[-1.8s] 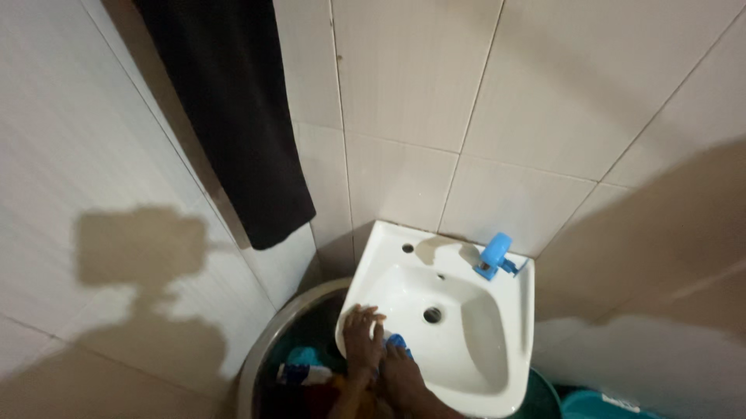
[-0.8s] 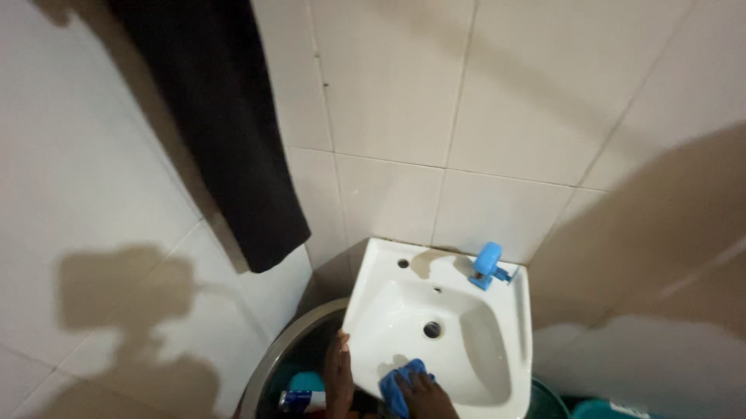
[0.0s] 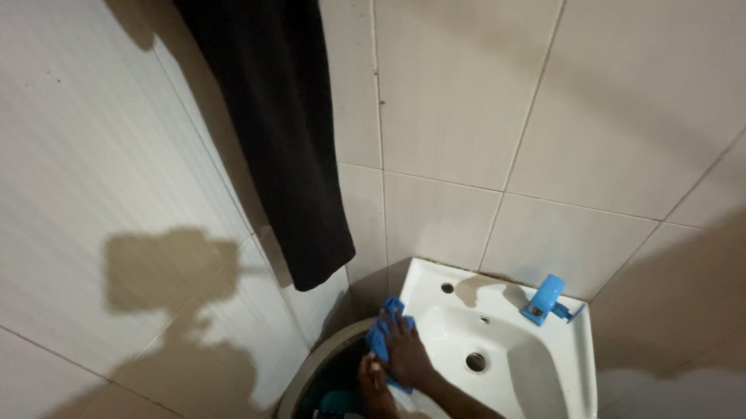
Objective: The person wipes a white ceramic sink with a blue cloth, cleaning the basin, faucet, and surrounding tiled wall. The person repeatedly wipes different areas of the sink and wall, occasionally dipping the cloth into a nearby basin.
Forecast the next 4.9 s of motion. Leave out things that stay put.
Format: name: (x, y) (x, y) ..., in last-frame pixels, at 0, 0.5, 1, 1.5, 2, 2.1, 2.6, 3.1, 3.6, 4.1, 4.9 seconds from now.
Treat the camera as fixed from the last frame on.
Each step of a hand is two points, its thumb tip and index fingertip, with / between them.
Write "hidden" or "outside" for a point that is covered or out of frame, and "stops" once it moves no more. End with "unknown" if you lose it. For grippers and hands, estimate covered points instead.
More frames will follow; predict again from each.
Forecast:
blue cloth: (388, 334) (418, 287) (414, 300) (483, 306) (464, 300) (442, 297) (396, 334) (406, 387) outside outside (568, 398)
left hand: (377, 354)/(372, 347) (386, 364)/(372, 351) (393, 368)/(375, 354) (393, 372)/(374, 356) (392, 364)/(376, 353) (390, 362)/(375, 351) (380, 362)/(372, 352) (366, 361)/(372, 353) (401, 377)/(377, 354) (412, 380)/(396, 350) (412, 374)/(393, 351)
right hand: (373, 355)/(383, 318) (396, 293)/(417, 273) (396, 311)/(410, 283) (470, 323)/(478, 298) (441, 304)/(458, 287) (419, 300)/(435, 281) (370, 351)/(386, 318) outside/(387, 382) outside outside/(547, 415) outside/(551, 384)

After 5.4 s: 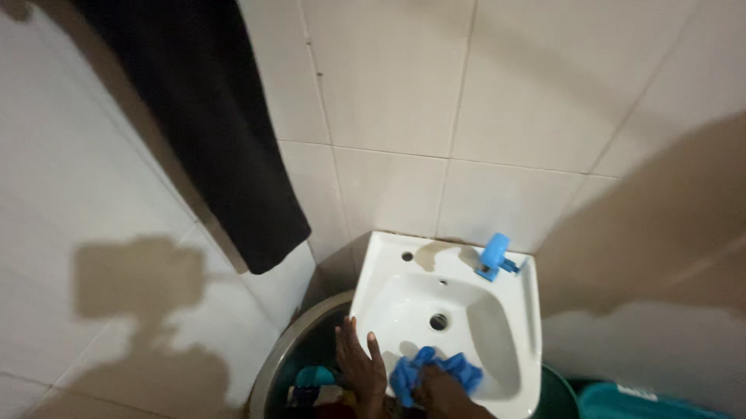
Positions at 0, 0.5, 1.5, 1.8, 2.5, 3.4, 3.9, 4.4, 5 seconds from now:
blue cloth: (432, 372) (383, 333) (384, 281) (397, 258) (445, 267) (452, 269) (462, 292) (471, 341) (425, 346)
left hand: (370, 335)/(347, 319) (359, 331)/(339, 320) (376, 330)/(353, 317) (370, 337)/(359, 318) (371, 340)/(364, 321) (370, 340)/(366, 327) stops
right hand: (417, 388)/(416, 360) (366, 348)/(360, 329) (373, 294)/(375, 272) (378, 262)/(382, 247) (430, 272)/(442, 255) (440, 279)/(447, 259) (463, 297)/(450, 270) (460, 371)/(462, 354) (410, 376)/(411, 350)

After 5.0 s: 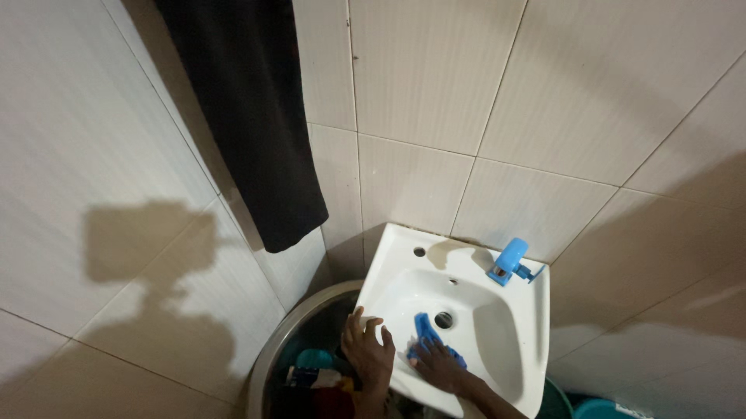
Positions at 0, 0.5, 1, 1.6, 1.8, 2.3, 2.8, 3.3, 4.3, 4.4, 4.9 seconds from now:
blue cloth: (431, 342) (474, 353) (419, 318) (465, 346) (459, 329) (407, 322) (390, 322) (413, 304) (414, 310) stops
right hand: (414, 370)/(416, 344) (465, 378)/(462, 360) (395, 335)/(397, 308) (455, 370)/(445, 355) (441, 350)/(440, 330) (384, 344)/(383, 321) (382, 330)/(386, 316) (402, 296)/(412, 278) (409, 306)/(413, 283) (399, 321)/(404, 294) (401, 330)/(400, 304)

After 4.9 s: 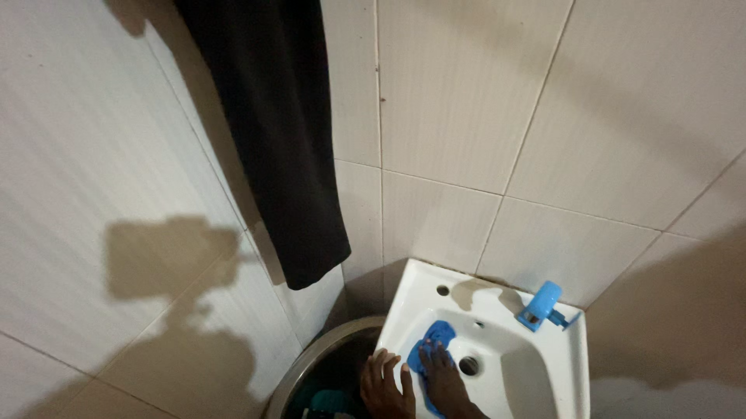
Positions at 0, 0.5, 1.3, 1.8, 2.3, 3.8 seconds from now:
blue cloth: (431, 351) (452, 355) (454, 397) (507, 355) (486, 404) (432, 303)
left hand: (404, 364)/(396, 357) (400, 364)/(393, 357) (397, 363)/(390, 358) (401, 361)/(395, 358) (416, 371)/(407, 364) (440, 389)/(435, 389)
right hand: (422, 373)/(421, 344) (445, 368)/(445, 342) (441, 411)/(445, 393) (502, 375)/(505, 365) outside (431, 321)/(425, 311)

